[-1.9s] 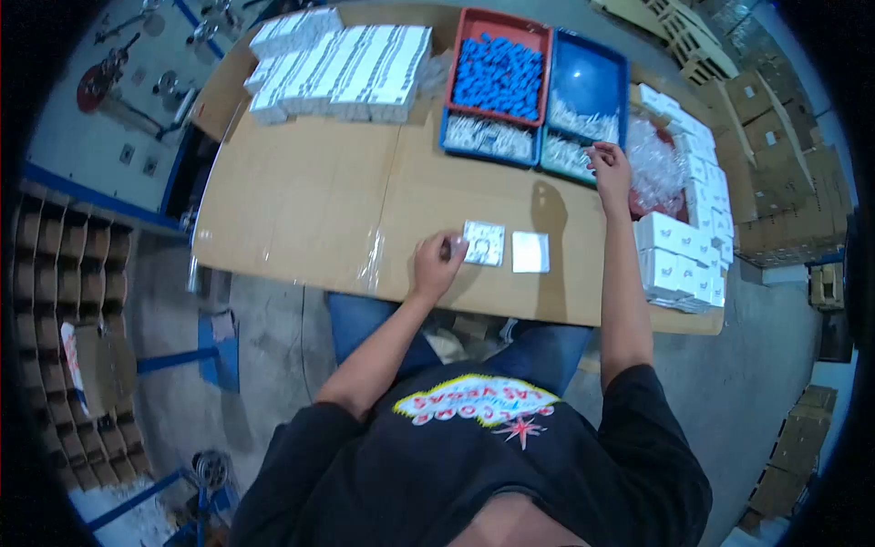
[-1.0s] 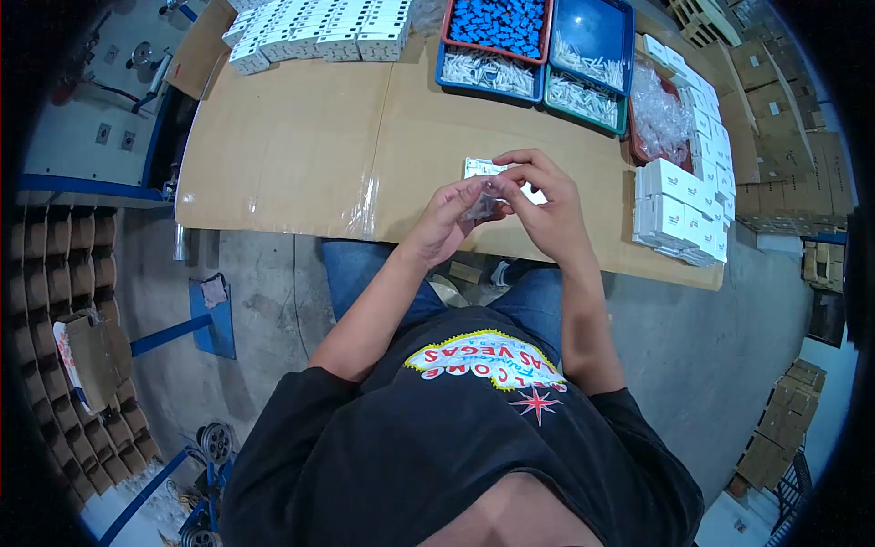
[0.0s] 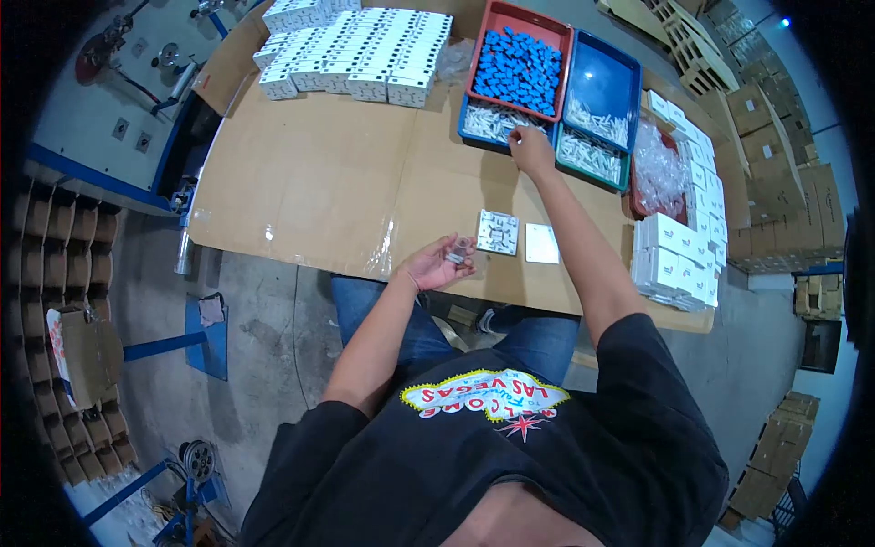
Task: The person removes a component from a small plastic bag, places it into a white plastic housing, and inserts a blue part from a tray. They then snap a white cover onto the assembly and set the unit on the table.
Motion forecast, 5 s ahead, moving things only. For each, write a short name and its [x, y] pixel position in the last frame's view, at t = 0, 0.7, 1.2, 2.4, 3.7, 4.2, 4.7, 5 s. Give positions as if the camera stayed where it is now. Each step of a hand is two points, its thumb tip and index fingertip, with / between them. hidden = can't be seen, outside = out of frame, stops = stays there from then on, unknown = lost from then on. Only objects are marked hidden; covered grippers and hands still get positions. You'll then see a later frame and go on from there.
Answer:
small clear plastic bag: [459, 253] [460, 252] [460, 251] [462, 253] [505, 242] [524, 249] stops
thin clear sleeve: hidden hidden hidden hidden [572, 194] [534, 234] hidden hidden
left hand: [451, 232]/[475, 240] [451, 229]/[477, 241] [451, 228]/[477, 240] [450, 232]/[476, 243] [490, 220]/[515, 222] [508, 227]/[533, 233] [523, 232]/[533, 245] [533, 243]/[533, 240]
right hand: [511, 139]/[513, 140] [507, 123]/[509, 122] [490, 211]/[485, 205] [592, 172]/[590, 172] [591, 195]/[589, 190] [544, 237]/[544, 231] [548, 250]/[546, 246] [550, 244]/[548, 228]

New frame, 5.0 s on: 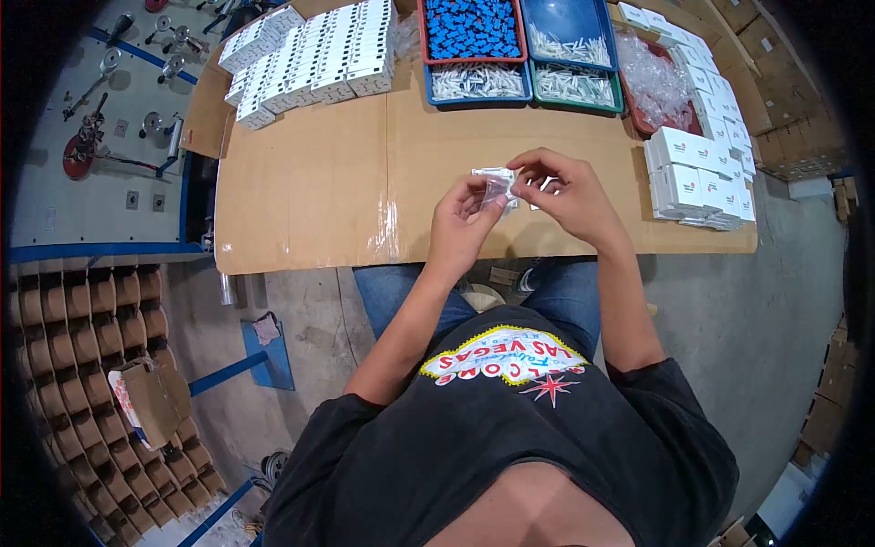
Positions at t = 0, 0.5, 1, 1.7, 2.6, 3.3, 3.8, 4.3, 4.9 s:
small clear plastic bag: [496, 193] [502, 201] [503, 199] [503, 199] [498, 239] [498, 193] stops
left hand: [503, 192]/[506, 189] [493, 187]/[489, 177] [491, 191]/[490, 183] [496, 193]/[495, 183] [478, 222]/[484, 217] [488, 195]/[486, 189] [487, 192]/[484, 187] [495, 195]/[487, 191] [495, 193]/[490, 187]
right hand: [520, 189]/[515, 172] [514, 192]/[512, 186] [518, 188]/[519, 184] [510, 194]/[510, 188] [510, 232]/[504, 228] [509, 193]/[508, 186] [511, 192]/[504, 187] [511, 196]/[506, 193] [509, 197]/[508, 197]

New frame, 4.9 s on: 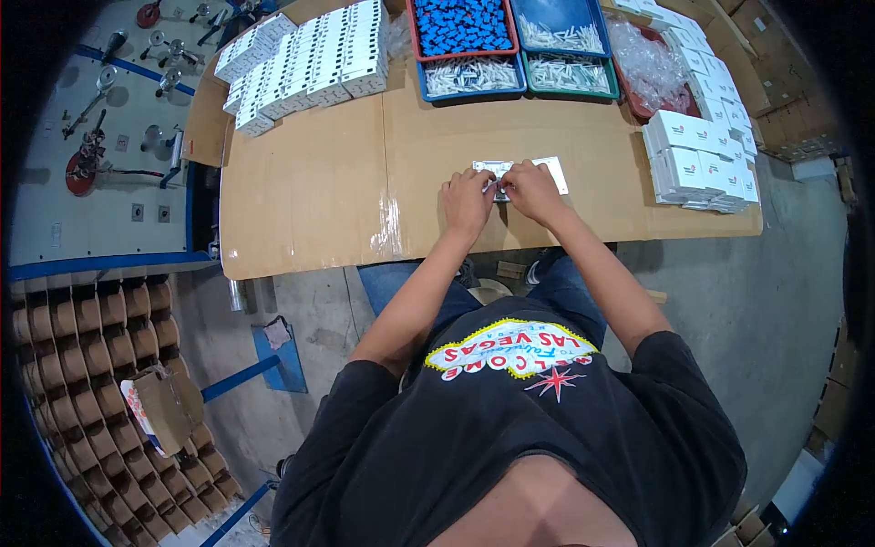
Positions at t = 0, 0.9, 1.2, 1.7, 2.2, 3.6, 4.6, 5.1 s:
small blue plastic adapter: hidden hidden hidden hidden hidden outside [480, 164] [472, 165]
left hand: [494, 186]/[488, 180] [492, 190]/[484, 184] [493, 195]/[475, 170] [496, 207]/[469, 162] [498, 200]/[467, 157] stops
right hand: [508, 189]/[507, 189] [506, 185]/[505, 184] [510, 192]/[507, 191] [511, 143]/[510, 139] outside outside [482, 171]/[483, 155] [475, 174]/[474, 159]

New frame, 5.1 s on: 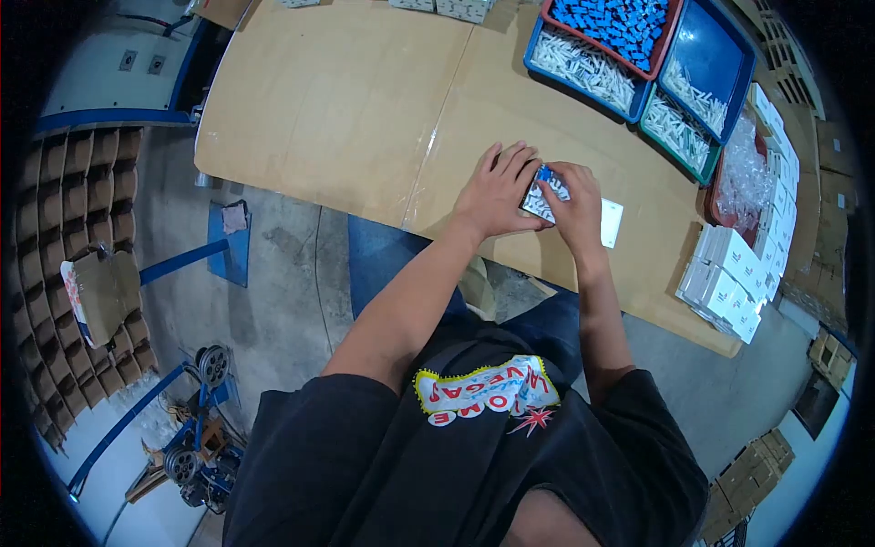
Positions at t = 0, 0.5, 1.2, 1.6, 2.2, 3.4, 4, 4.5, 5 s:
small clear plastic bag: [545, 197] [545, 193] [544, 188] [544, 239] [556, 258] [568, 270] [559, 264] [556, 271] [561, 276]
white square plastic housing: [545, 196] [547, 192] [548, 193] [553, 250] [565, 273] [573, 281] [563, 279] [563, 290] [566, 294]
white square cover: [607, 223] [607, 223] [616, 227] [652, 273] [667, 295] [636, 289] [672, 272] [645, 268] [632, 279]
small blue plastic adapter: [544, 174] [546, 174] [535, 168] [571, 233] [596, 267] [599, 271] [581, 300] [579, 316] [577, 320]
left hand: [547, 224]/[536, 160] [544, 221]/[536, 162] [551, 226]/[544, 171] [526, 237]/[568, 224] [538, 246]/[599, 242] [554, 243]/[599, 239] [525, 217]/[593, 247] [533, 232]/[600, 257] [546, 241]/[605, 266]
right hand: [542, 185]/[551, 169] [542, 193]/[548, 172] [625, 242]/[634, 236] [680, 279]/[675, 259] [686, 352]/[686, 252] [613, 319]/[661, 261] [684, 300]/[677, 253] [646, 277]/[655, 254] [654, 274]/[632, 240]

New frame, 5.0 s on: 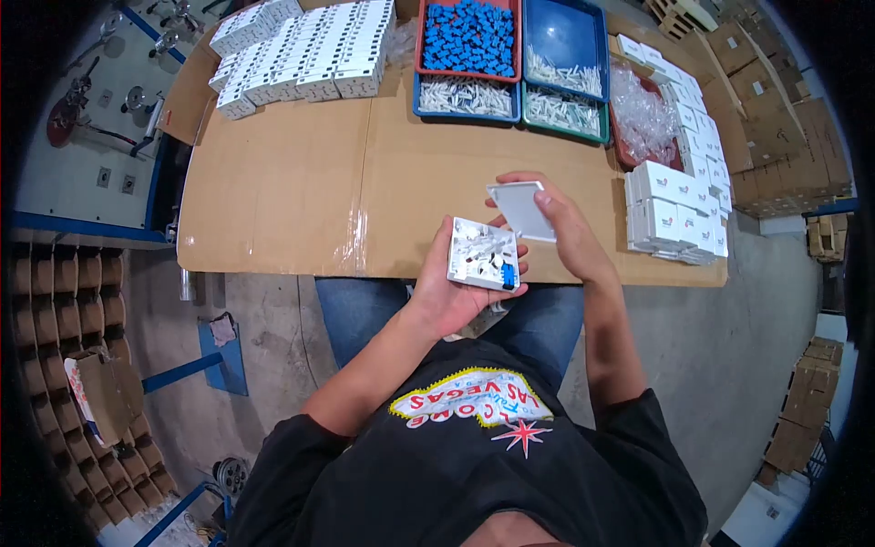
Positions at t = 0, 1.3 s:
white square cover: [524, 211] [473, 235]
right hand: [534, 194]/[506, 180] [480, 234]/[462, 223]

